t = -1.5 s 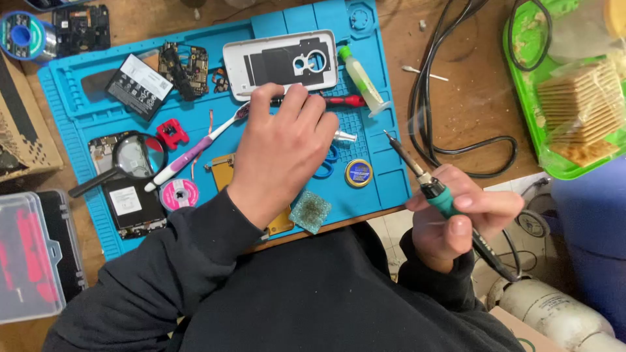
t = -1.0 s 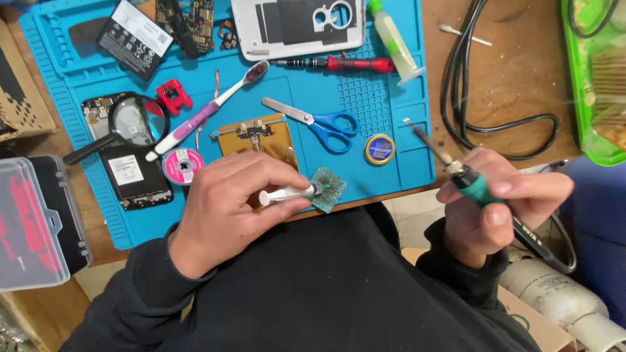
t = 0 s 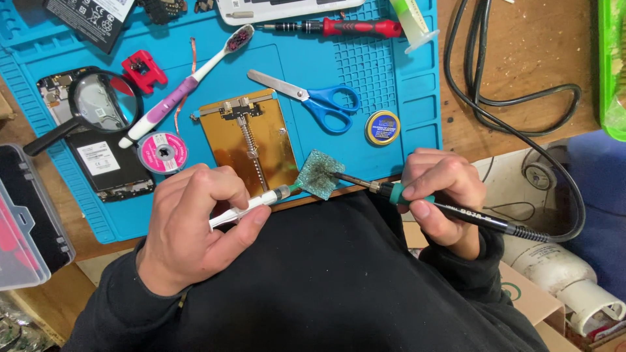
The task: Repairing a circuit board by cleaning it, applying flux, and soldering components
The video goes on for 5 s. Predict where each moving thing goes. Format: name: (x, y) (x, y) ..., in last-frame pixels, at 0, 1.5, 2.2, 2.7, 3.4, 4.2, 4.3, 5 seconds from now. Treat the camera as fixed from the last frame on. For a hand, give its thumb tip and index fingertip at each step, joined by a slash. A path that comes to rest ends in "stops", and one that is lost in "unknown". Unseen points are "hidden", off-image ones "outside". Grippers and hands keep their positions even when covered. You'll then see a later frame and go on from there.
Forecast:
soldering iron with teal grip: (405, 195) (401, 196) (433, 199) (450, 214) (432, 211) (440, 223) (440, 220) (457, 248)
small clear syringe with needle: (254, 203) (259, 201) (299, 122) stops
green cleaning sponge: (320, 175) (320, 175) (326, 177) (327, 172) (336, 180) (336, 183) (344, 177) (287, 161)
left hand: (266, 207)/(239, 202) (269, 202)/(243, 200) (315, 178)/(300, 155) (309, 166)/(293, 167) (314, 180)/(298, 171) (312, 172)/(308, 123) (318, 184)/(312, 133) (268, 162)/(213, 124)
right hand: (415, 202)/(411, 193) (409, 201)/(408, 194) (454, 205)/(450, 198) (475, 225)/(467, 212) (454, 225)/(451, 211) (459, 245)/(463, 230) (458, 242)/(462, 230) (481, 271)/(485, 258)

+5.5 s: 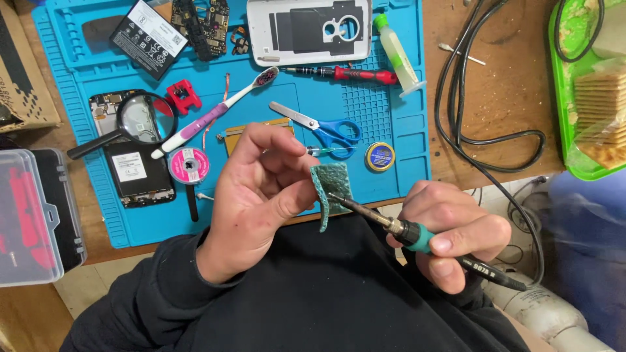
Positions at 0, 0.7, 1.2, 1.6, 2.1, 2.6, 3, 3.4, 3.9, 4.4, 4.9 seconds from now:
soldering iron with teal grip: (423, 240) (377, 237) (402, 242) (400, 235) (388, 241) (352, 245) (340, 241) (328, 238) (358, 253) (393, 240) (447, 194)
green cleaning sponge: (332, 191) (313, 174) (79, 82) (64, 73) (211, 180) (255, 202) (263, 196) (268, 175) (22, 105) (22, 97) (75, 54)
left hand: (314, 190)/(296, 155) (299, 172)/(260, 150) (66, 76)/(50, 60) (52, 75)/(44, 55) (195, 191)/(167, 158) (238, 197)/(226, 179) (245, 203)/(231, 170) (249, 179)/(218, 154) outside outside/(3, 68) (40, 100)/(38, 96)
right hand: (443, 257)/(443, 246) (375, 264)/(372, 251) (414, 268)/(416, 252) (419, 256)/(419, 245) (410, 266)/(409, 248) (365, 270)/(357, 253) (349, 271)/(346, 250) (322, 252)/(313, 257) (348, 277)/(349, 271) (410, 256)/(414, 240) (452, 213)/(467, 191)

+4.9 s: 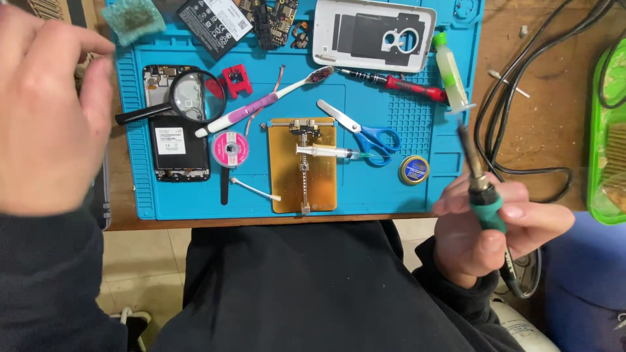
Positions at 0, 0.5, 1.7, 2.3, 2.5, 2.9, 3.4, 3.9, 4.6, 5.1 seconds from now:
soldering iron with teal grip: (488, 212) (441, 173) (431, 163) (430, 180) (428, 191) (427, 200) (421, 195) (432, 171) (379, 186) (379, 191)
blue spool of solder wire: hidden hidden hidden outside outside outside outside (142, 73) (288, 190) (290, 187)
left hand: (92, 56)/(91, 52) (270, 211)/(263, 187) (209, 157)/(222, 145) (241, 178)/(239, 188) (156, 56)/(106, 19) outside outside (181, 111)/(108, 28) (266, 181)/(291, 177) (279, 198)/(265, 177)
right hand: (492, 232)/(509, 213) (424, 182)/(456, 178) (430, 191)/(440, 173) (436, 191)/(428, 195) (429, 217)/(426, 204) (427, 218)/(419, 211) (424, 218)/(412, 204) (423, 191)/(417, 181) (315, 219)/(359, 213) (321, 211)/(367, 214)

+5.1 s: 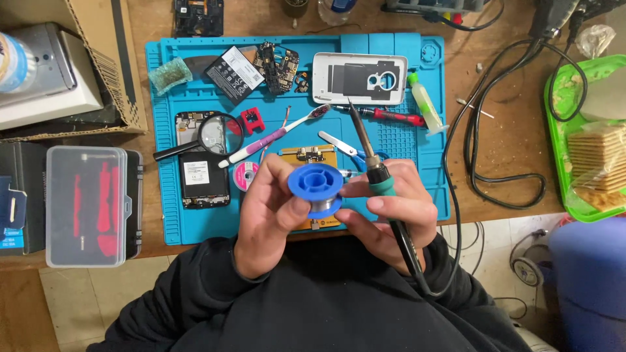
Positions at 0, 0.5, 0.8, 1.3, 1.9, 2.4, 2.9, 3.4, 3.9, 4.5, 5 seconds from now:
soldering iron with teal grip: (383, 190) (401, 190) (517, 173) (486, 124) (507, 141) (519, 192) (484, 200) (462, 214) (458, 179) (433, 177) (432, 167)
blue spool of solder wire: (316, 190) (327, 194) (276, 214) (247, 229) (237, 231) (225, 226) (219, 225) (212, 223) stops
flux syringe with green label: (424, 105) (424, 105) (424, 105) (424, 105) (437, 114) (420, 164) (379, 182) (361, 198) (340, 225) (327, 214) (324, 208)
green syringe cap: (413, 78) (413, 78) (413, 78) (413, 78) (417, 88) (387, 137) (348, 155) (323, 178) (379, 212) (365, 208) (367, 203)
left hand: (306, 202)/(290, 191) (341, 222)/(296, 179) (296, 223)/(277, 197) (265, 225)/(235, 226) (249, 220)/(244, 201) (239, 214)/(238, 199) (295, 246)/(294, 223) (366, 206)/(369, 190) (358, 229)/(343, 216) (334, 218)/(326, 192) (316, 220)/(309, 196)
right hand: (338, 213)/(377, 205) (357, 213)/(403, 209) (483, 185)/(478, 176) (425, 125)/(446, 126) (441, 133)/(455, 138) (423, 188)/(456, 200) (393, 206)/(443, 218) (372, 218)/(420, 233) (399, 221)/(425, 204) (369, 219)/(406, 213) (372, 215)/(407, 199)

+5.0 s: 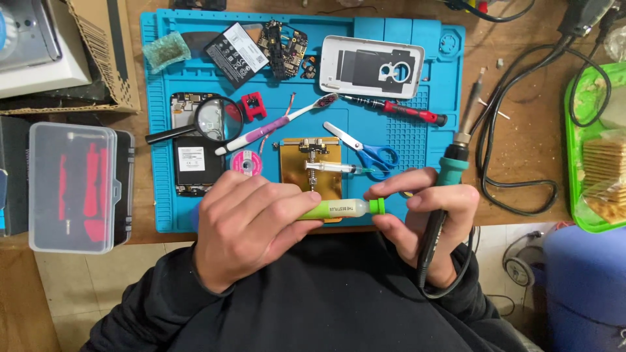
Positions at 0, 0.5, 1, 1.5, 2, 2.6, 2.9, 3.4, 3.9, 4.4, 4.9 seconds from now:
soldering iron with teal grip: (451, 173) (462, 209) (495, 164) (489, 158) (427, 146) (431, 146) (438, 145) (475, 154) (490, 181) (509, 186) (534, 188)
flux syringe with green label: (331, 208) (349, 221) (304, 205) (219, 161) (171, 161) (122, 154) (129, 150) (200, 149) (294, 178) (288, 170) (279, 144)
green syringe cap: (377, 206) (383, 225) (440, 160) (405, 171) stops
blue-handled scissors: (363, 148) (363, 148) (363, 148) (363, 148) (363, 148) (364, 153) (366, 154) (380, 147) (357, 174) (377, 179) (414, 203)
left hand: (322, 221)/(315, 196) (344, 216)/(353, 198) (309, 219)/(308, 196) (249, 184)/(248, 153) (209, 173)/(202, 148) (156, 172)/(157, 134) (159, 165)/(166, 136) (218, 164)/(233, 139) (301, 200)/(329, 172) (286, 187)/(321, 164) (285, 166)/(310, 148)
right hand: (381, 220)/(421, 205) (379, 238)/(417, 243) (441, 165)/(447, 183) (428, 156)/(446, 170) (372, 162)/(400, 160) (377, 163)/(400, 164) (378, 171)/(400, 179) (403, 168)/(433, 183) (396, 201)/(451, 213) (421, 208)/(472, 214) (456, 221)/(495, 229)

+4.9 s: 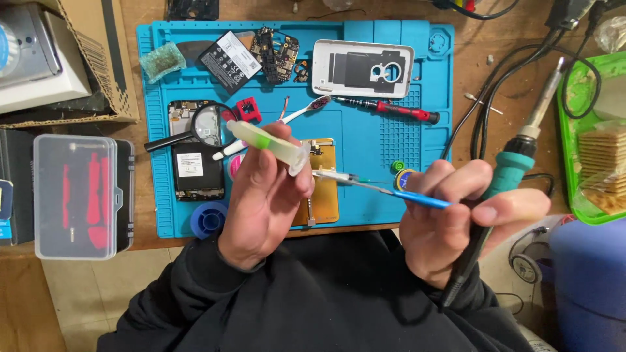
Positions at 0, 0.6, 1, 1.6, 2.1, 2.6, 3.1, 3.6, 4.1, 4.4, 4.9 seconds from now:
soldering iron with teal grip: (509, 173) (476, 173) (457, 179) (452, 179) (445, 177) (443, 176) (442, 174) (483, 183) (453, 157) (426, 190) (452, 174)
flux syringe with green label: (266, 143) (294, 186) (308, 203) (311, 204) (310, 202) (312, 201) (311, 201) (266, 192) (209, 176) (322, 220) (366, 192)
blue-handled scissors: (396, 194) (378, 199) (369, 209) (367, 209) (365, 206) (365, 206) (364, 205) (379, 181) (363, 152) (356, 152) (356, 152)
left hand: (272, 164)/(296, 146) (306, 201)/(321, 175) (319, 221)/(339, 189) (324, 222)/(341, 191) (323, 220)/(340, 190) (323, 218)/(340, 190) (323, 219)/(340, 191) (283, 210)/(291, 189) (245, 185)/(240, 160) (343, 236)/(339, 207) (303, 208)/(288, 166)
right hand: (437, 209)/(475, 216) (427, 224)/(466, 222) (410, 223)/(449, 224) (404, 216)/(443, 222) (399, 216)/(439, 221) (396, 214)/(437, 218) (395, 211)/(435, 216) (416, 199)/(450, 210) (381, 170)/(403, 181) (360, 237)/(397, 222) (383, 206)/(430, 198)

